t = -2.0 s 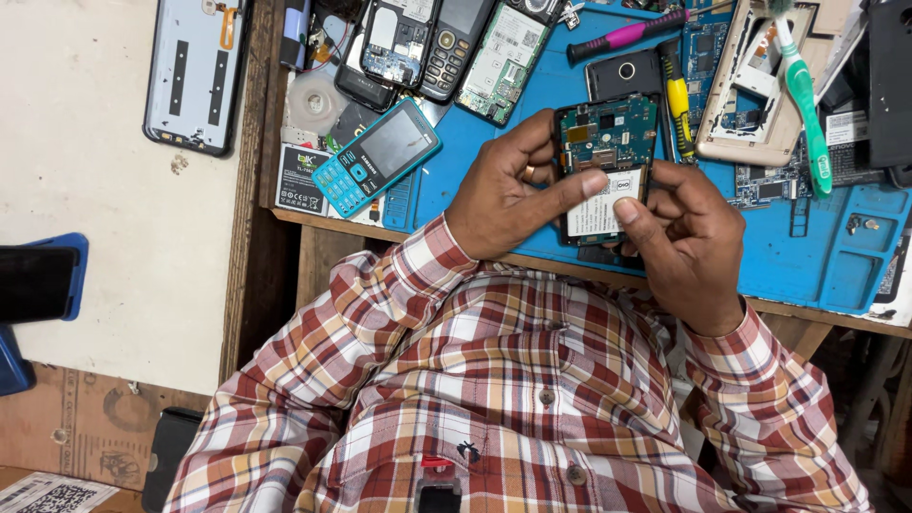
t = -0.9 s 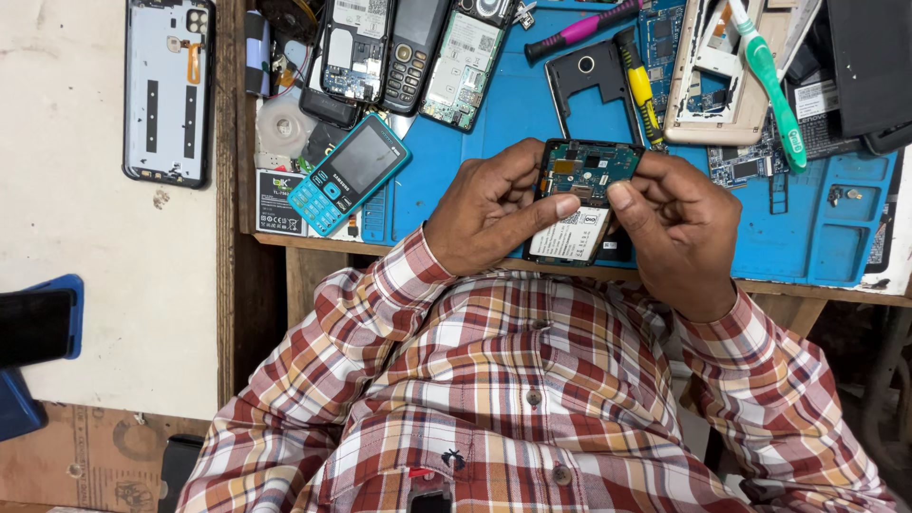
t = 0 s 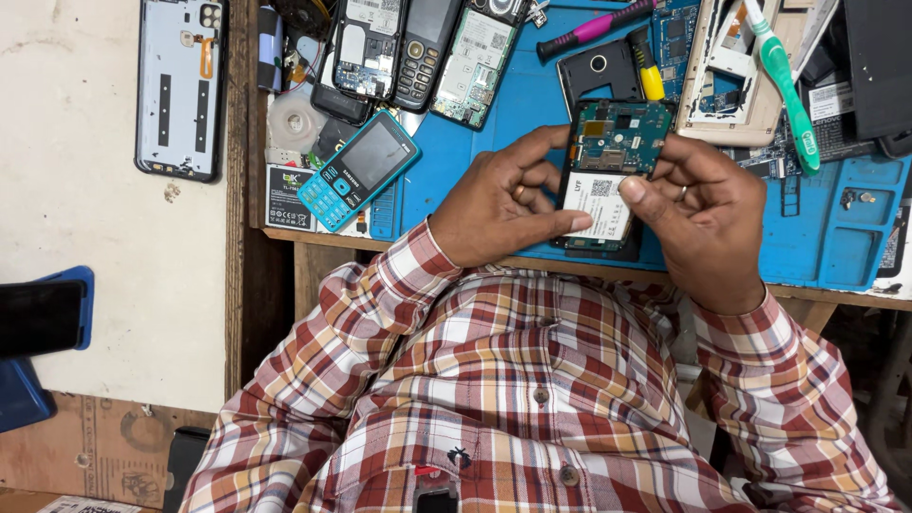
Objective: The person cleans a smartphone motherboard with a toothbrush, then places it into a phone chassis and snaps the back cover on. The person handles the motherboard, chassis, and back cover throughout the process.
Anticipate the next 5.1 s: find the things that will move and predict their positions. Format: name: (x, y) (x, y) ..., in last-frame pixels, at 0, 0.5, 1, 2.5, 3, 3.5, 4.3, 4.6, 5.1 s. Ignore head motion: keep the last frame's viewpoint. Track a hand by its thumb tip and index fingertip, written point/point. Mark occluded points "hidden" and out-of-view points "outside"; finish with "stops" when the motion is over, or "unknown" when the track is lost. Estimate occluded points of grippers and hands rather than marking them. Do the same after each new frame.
smartphone with white battery: (613, 177) (590, 142) (585, 140) (586, 147) (592, 161) (514, 103) (483, 89) (514, 86) (571, 139)
black phone back frame with camera ring: (601, 77) (601, 77) (601, 77) (601, 77) (601, 77) (601, 77) (609, 123) (622, 120) (539, 142)
left hand: (580, 222)/(587, 134) (571, 197)/(561, 99) (572, 190)/(553, 87) (573, 188)/(559, 111) (577, 194)/(565, 135) (514, 128)/(480, 69) (478, 103)/(453, 45) (493, 109)/(479, 44) (519, 156)/(533, 90)
right hand: (631, 184)/(631, 137) (621, 190)/(622, 135) (615, 185)/(629, 115) (612, 186)/(621, 129) (595, 195)/(603, 162) (670, 143)/(682, 120) (641, 192)/(654, 173) (660, 192)/(672, 164) (553, 232)/(585, 197)

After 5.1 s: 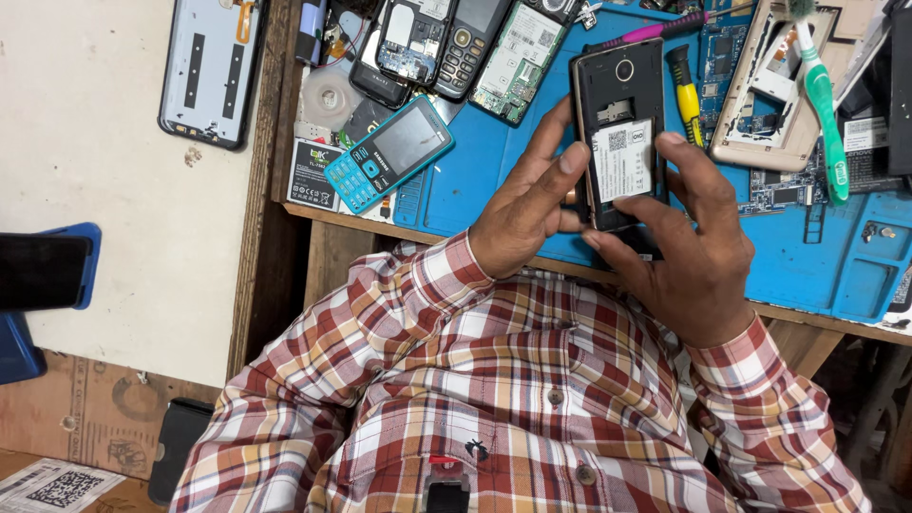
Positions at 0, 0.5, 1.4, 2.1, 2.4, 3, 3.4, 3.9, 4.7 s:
smartphone with white battery: (621, 140) (623, 140) (580, 108) (624, 146) (635, 176) (642, 190) (632, 168) (588, 113) (565, 93)
black phone back frame with camera ring: (621, 131) (623, 131) (695, 89) (695, 89) (695, 89) (695, 89) (695, 89) (695, 89) (680, 106)
small black plastic cover plate: (637, 242) (637, 242) (634, 250) (719, 195) (702, 155) (680, 151) (677, 203) (703, 182) (624, 184)
left hand: (572, 149)/(585, 87) (585, 158)/(588, 90) (544, 111)/(557, 59) (608, 169)/(609, 93) (630, 203)/(637, 121) (625, 199)/(642, 136) (612, 175)/(628, 122) (571, 127)/(570, 64) (547, 111)/(542, 49)
right hand: (588, 232)/(627, 199) (589, 229)/(627, 204) (615, 275)/(623, 213) (744, 189)/(792, 151) (718, 172)/(765, 148) (680, 175)/(719, 142) (698, 216)/(717, 223) (730, 198)/(761, 166) (701, 150)/(739, 115)

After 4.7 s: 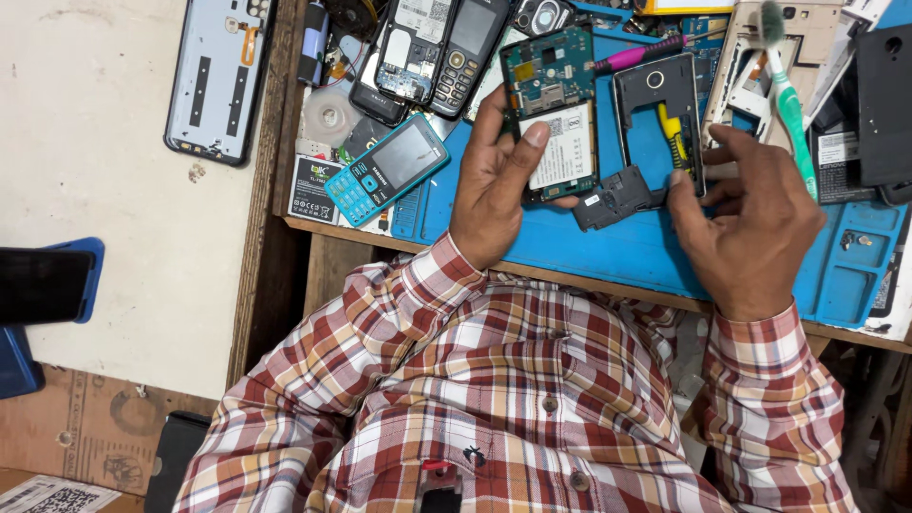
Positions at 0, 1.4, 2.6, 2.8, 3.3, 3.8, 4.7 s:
smartphone with white battery: (553, 114) (569, 126) (624, 163) (625, 161) (618, 156) (616, 155) (660, 222)
black phone back frame with camera ring: (658, 128) (722, 125) (624, 153) (622, 150) (606, 153) (604, 153) (695, 205)
left hand: (537, 131)/(530, 73) (531, 126)/(553, 80) (598, 201)/(597, 116) (603, 208)/(598, 120) (595, 198)/(589, 109) (584, 186)/(582, 105) (611, 243)/(644, 188)
right hand: (681, 166)/(715, 134) (726, 185)/(785, 100) (580, 227)/(667, 129) (581, 224)/(664, 132) (584, 226)/(650, 137) (571, 233)/(642, 143) (743, 208)/(718, 192)

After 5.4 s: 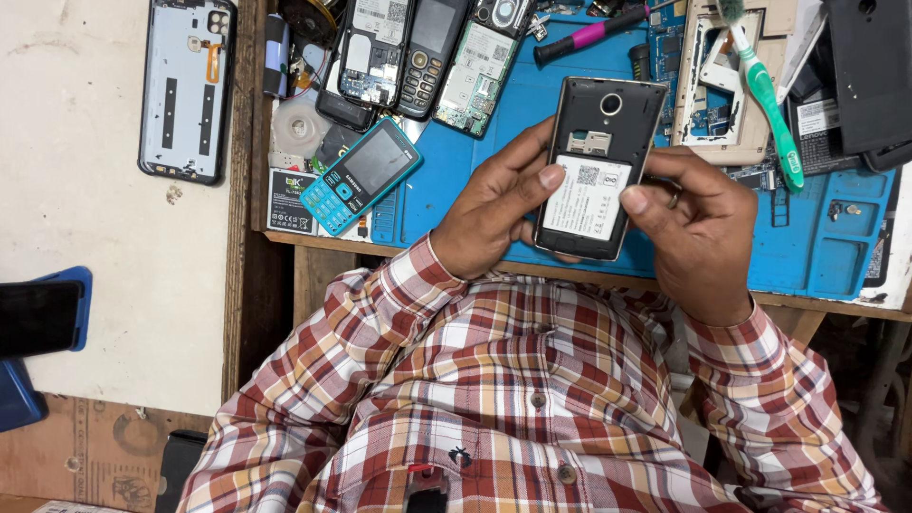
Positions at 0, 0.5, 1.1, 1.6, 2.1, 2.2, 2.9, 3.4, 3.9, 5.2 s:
smartphone with white battery: (598, 168) (622, 148) (646, 204) (640, 201) (609, 210) (606, 214) (616, 243) (633, 254) (625, 227) (594, 214)
black phone back frame with camera ring: (598, 168) (622, 148) (646, 209) (640, 206) (609, 214) (606, 218) (616, 245) (633, 257) (625, 230) (594, 217)
left hand: (553, 169)/(573, 112) (562, 178)/(581, 139) (593, 233)/(614, 189) (592, 235)/(610, 183) (586, 223)/(607, 184) (586, 230)/(603, 193) (588, 251)/(610, 210) (584, 256)/(607, 223) (571, 235)/(593, 209) (575, 221)/(585, 196)
right hand: (633, 195)/(630, 166) (640, 182)/(638, 152) (668, 222)/(680, 173) (651, 202)/(668, 164) (631, 215)/(641, 164) (647, 215)/(640, 178) (620, 257)/(623, 225) (645, 273)/(633, 236) (672, 248)/(636, 211) (583, 223)/(596, 195)

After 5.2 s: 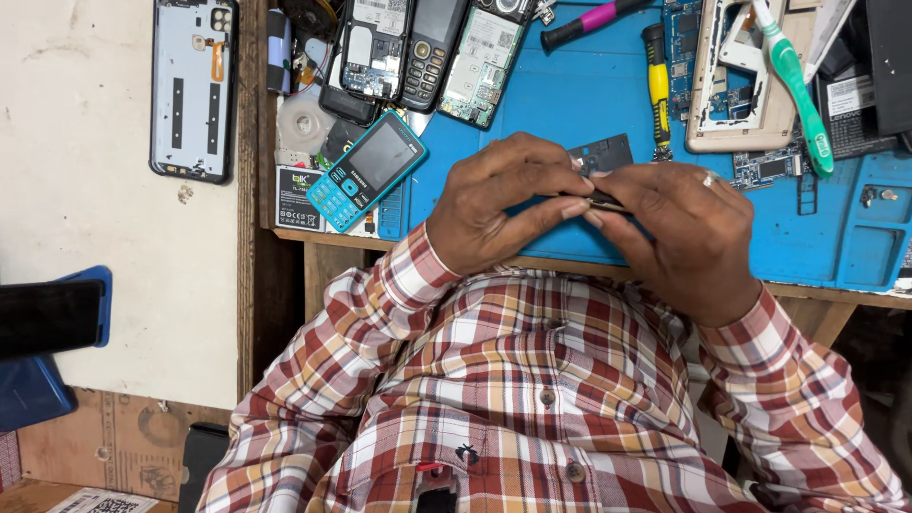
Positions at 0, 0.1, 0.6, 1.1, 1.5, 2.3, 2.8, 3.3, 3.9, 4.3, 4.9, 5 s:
smartphone with white battery: (598, 202) (590, 198) (590, 197) (587, 175) (606, 191) (603, 182) (610, 235) (580, 197) (585, 215) (589, 218) (597, 183) (609, 184)
black phone back frame with camera ring: (598, 205) (590, 201) (590, 199) (587, 178) (606, 193) (603, 183) (610, 237) (580, 198) (585, 218) (589, 219) (597, 185) (609, 185)
left hand: (579, 210)/(588, 183) (573, 210)/(580, 182) (566, 212)/(569, 181) (554, 187)/(554, 161) (571, 206)/(579, 171) (557, 187)/(571, 147) (582, 246)/(596, 210) (558, 202)/(563, 176) (574, 230)/(577, 201) (574, 232)/(586, 197) (540, 176)/(543, 148) (550, 179)/(552, 146)
right hand: (588, 212)/(601, 182) (586, 212)/(597, 178) (587, 211)/(593, 180) (625, 193)/(629, 166) (632, 203)/(639, 179) (645, 207)/(658, 179) (616, 253)/(642, 224) (602, 214)/(605, 188) (586, 227)/(598, 200) (585, 225)/(595, 204) (623, 206)/(638, 180) (634, 203)/(651, 177)

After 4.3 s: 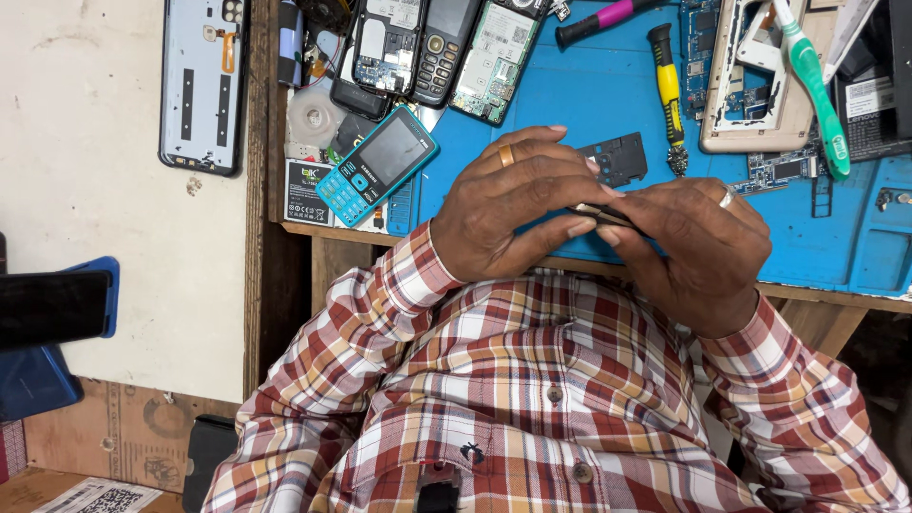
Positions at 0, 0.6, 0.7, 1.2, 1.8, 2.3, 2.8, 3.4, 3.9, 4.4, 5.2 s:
smartphone with white battery: (604, 215) (613, 180) (626, 180) (640, 189) (621, 177) (622, 185) (632, 191) (519, 66) (542, 48) (646, 107) (648, 137)
black phone back frame with camera ring: (604, 217) (613, 181) (626, 182) (640, 190) (621, 179) (622, 187) (632, 192) (519, 66) (542, 48) (646, 107) (648, 137)
small black plastic cover plate: (613, 160) (613, 160) (613, 160) (613, 160) (613, 160) (613, 160) (613, 160) (613, 160) (651, 198) (706, 194) (791, 187)
yellow and black screwdriver: (667, 83) (667, 83) (667, 83) (667, 83) (641, 92) (642, 92) (642, 92) (651, 87) (656, 92) stops
green and white toothbrush: (805, 67) (805, 67) (805, 67) (805, 67) (805, 67) (805, 67) (805, 67) (826, 58) stops
left hand: (589, 230)/(602, 193) (555, 171)/(558, 142) (565, 174)/(568, 141) (583, 192)/(587, 157) (585, 190)/(584, 170) (586, 200)/(610, 165) (589, 201)/(604, 169) (461, 82)/(479, 38) (502, 101)/(505, 37) (581, 185)/(584, 103) (612, 247)/(611, 121)
right hand: (599, 223)/(611, 201) (639, 203)/(655, 177) (650, 201)/(668, 175) (660, 201)/(680, 175) (640, 191)/(655, 177) (624, 197)/(638, 176) (633, 194)/(647, 161) (636, 167)/(662, 133) (633, 207)/(658, 183) (706, 180)/(748, 121) (672, 164)/(668, 93)

